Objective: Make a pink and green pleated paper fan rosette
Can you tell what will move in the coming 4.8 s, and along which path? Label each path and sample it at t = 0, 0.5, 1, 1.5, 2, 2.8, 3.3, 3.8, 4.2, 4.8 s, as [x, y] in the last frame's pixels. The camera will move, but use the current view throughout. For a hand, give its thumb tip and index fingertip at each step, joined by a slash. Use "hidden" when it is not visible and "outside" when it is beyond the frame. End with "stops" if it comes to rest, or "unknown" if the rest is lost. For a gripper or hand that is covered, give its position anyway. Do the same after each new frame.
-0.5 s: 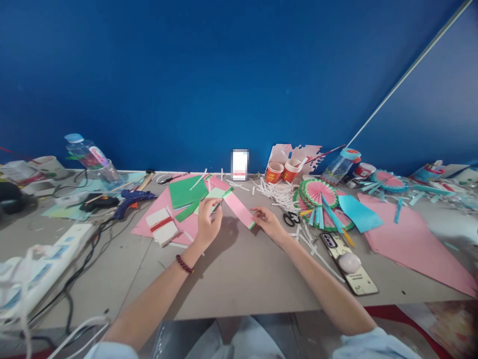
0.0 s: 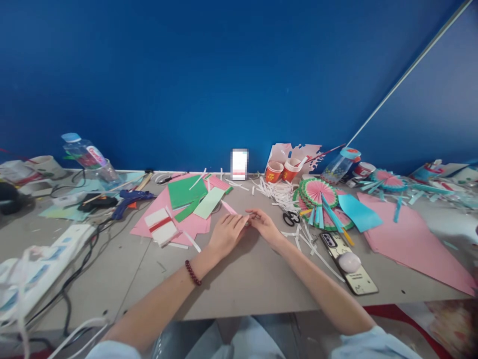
pink folded paper strip with green ends: [235, 213] [235, 217] [242, 221] [244, 216] stops
left hand: [245, 227]/[250, 219] [240, 229]/[250, 227] [244, 236]/[253, 232] [234, 222]/[238, 222] [224, 219]/[230, 219] [227, 219]/[235, 216] [238, 220]/[240, 221] [232, 218]/[233, 221] stops
right hand: [249, 220]/[246, 212] [254, 223]/[247, 211] [251, 221]/[245, 216] [258, 217]/[253, 216] [256, 216]/[254, 217] [255, 217]/[252, 218] [253, 219]/[250, 220] [259, 217]/[256, 219] [258, 214]/[256, 216] [257, 212]/[256, 214]

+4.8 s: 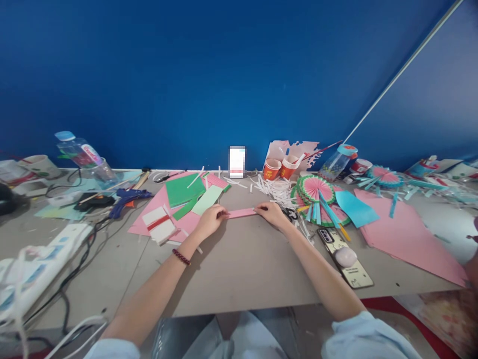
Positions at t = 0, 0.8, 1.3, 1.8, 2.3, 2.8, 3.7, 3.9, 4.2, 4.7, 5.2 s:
left hand: [230, 214]/[228, 217] [225, 214]/[228, 216] [226, 215]/[229, 216] [226, 215]/[230, 218] [228, 217]/[228, 220] [226, 218]/[225, 222] [236, 232]/[236, 224] [236, 232]/[237, 227] [236, 232]/[237, 228] [225, 221]/[230, 222] [229, 215]/[236, 207]
right hand: [255, 209]/[254, 211] [256, 210]/[254, 212] [256, 211]/[254, 212] [256, 211]/[255, 213] [257, 211]/[255, 212] [253, 217]/[250, 216] [248, 231]/[244, 218] [248, 231]/[243, 217] [248, 231]/[246, 217] [252, 219]/[250, 218] [252, 214]/[249, 216]

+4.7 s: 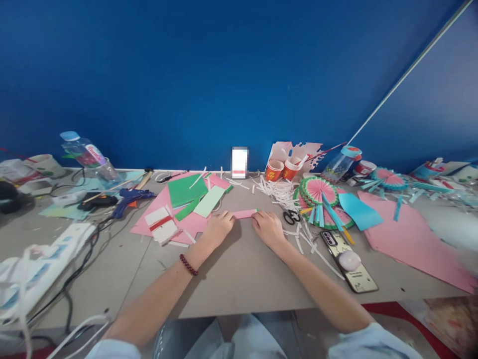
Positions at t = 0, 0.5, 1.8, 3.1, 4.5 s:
left hand: [227, 222]/[232, 223] [231, 216]/[238, 208] [231, 218]/[242, 215] [229, 218]/[235, 216] [229, 213]/[233, 214]
right hand: [254, 220]/[252, 219] [255, 216]/[251, 217] [262, 217]/[256, 205] [259, 214]/[256, 216] [258, 213]/[254, 214]

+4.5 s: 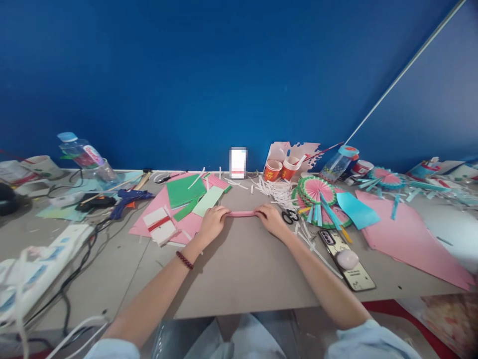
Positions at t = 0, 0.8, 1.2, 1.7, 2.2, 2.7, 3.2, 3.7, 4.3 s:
left hand: [227, 213]/[232, 214] [226, 210]/[230, 213] [226, 211]/[230, 214] [227, 214]/[229, 215] [225, 216]/[228, 218] [224, 217]/[230, 217] [228, 226]/[233, 219] [234, 230]/[237, 220] [231, 219]/[234, 214]
right hand: [257, 212]/[253, 214] [257, 210]/[256, 212] [258, 210]/[255, 212] [257, 210]/[255, 212] [258, 211]/[256, 212] [257, 211]/[254, 211] [253, 224]/[249, 215] [247, 232]/[246, 214] [256, 221]/[250, 214]

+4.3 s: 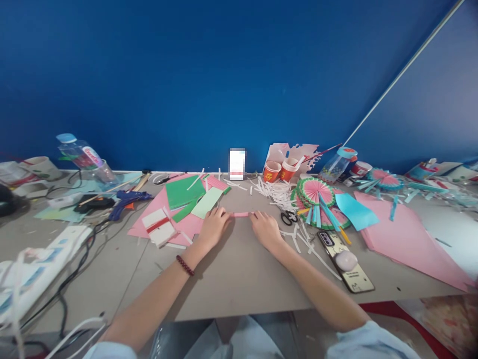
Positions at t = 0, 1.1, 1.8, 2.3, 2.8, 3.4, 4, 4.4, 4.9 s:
right hand: [255, 223]/[249, 216] [258, 213]/[254, 215] [255, 217]/[251, 217] [244, 227]/[236, 220] [256, 215]/[251, 210] [254, 215]/[251, 216] stops

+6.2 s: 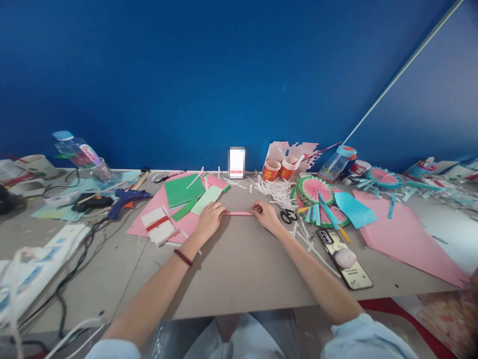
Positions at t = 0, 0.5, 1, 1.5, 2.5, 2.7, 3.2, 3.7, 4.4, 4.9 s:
pink folded paper strip with green ends: [239, 213] [239, 213] [241, 213] [228, 239] [224, 242] [225, 242] [226, 240] [226, 242] [226, 242] [232, 235]
left hand: [225, 211]/[228, 214] [226, 212]/[227, 214] [228, 213]/[231, 213] [233, 223]/[233, 236] [244, 226]/[242, 237] [244, 224]/[242, 237] [243, 223]/[241, 236] [244, 224]/[242, 236] [243, 223]/[243, 229] [243, 224]/[243, 233]
right hand: [252, 211]/[251, 210] [251, 214]/[250, 214] [255, 212]/[253, 212] [249, 225]/[247, 214] [243, 224]/[244, 227] [243, 223]/[243, 223] [243, 222]/[244, 223] [244, 221]/[244, 223] [244, 220]/[244, 222] [243, 223]/[243, 219]

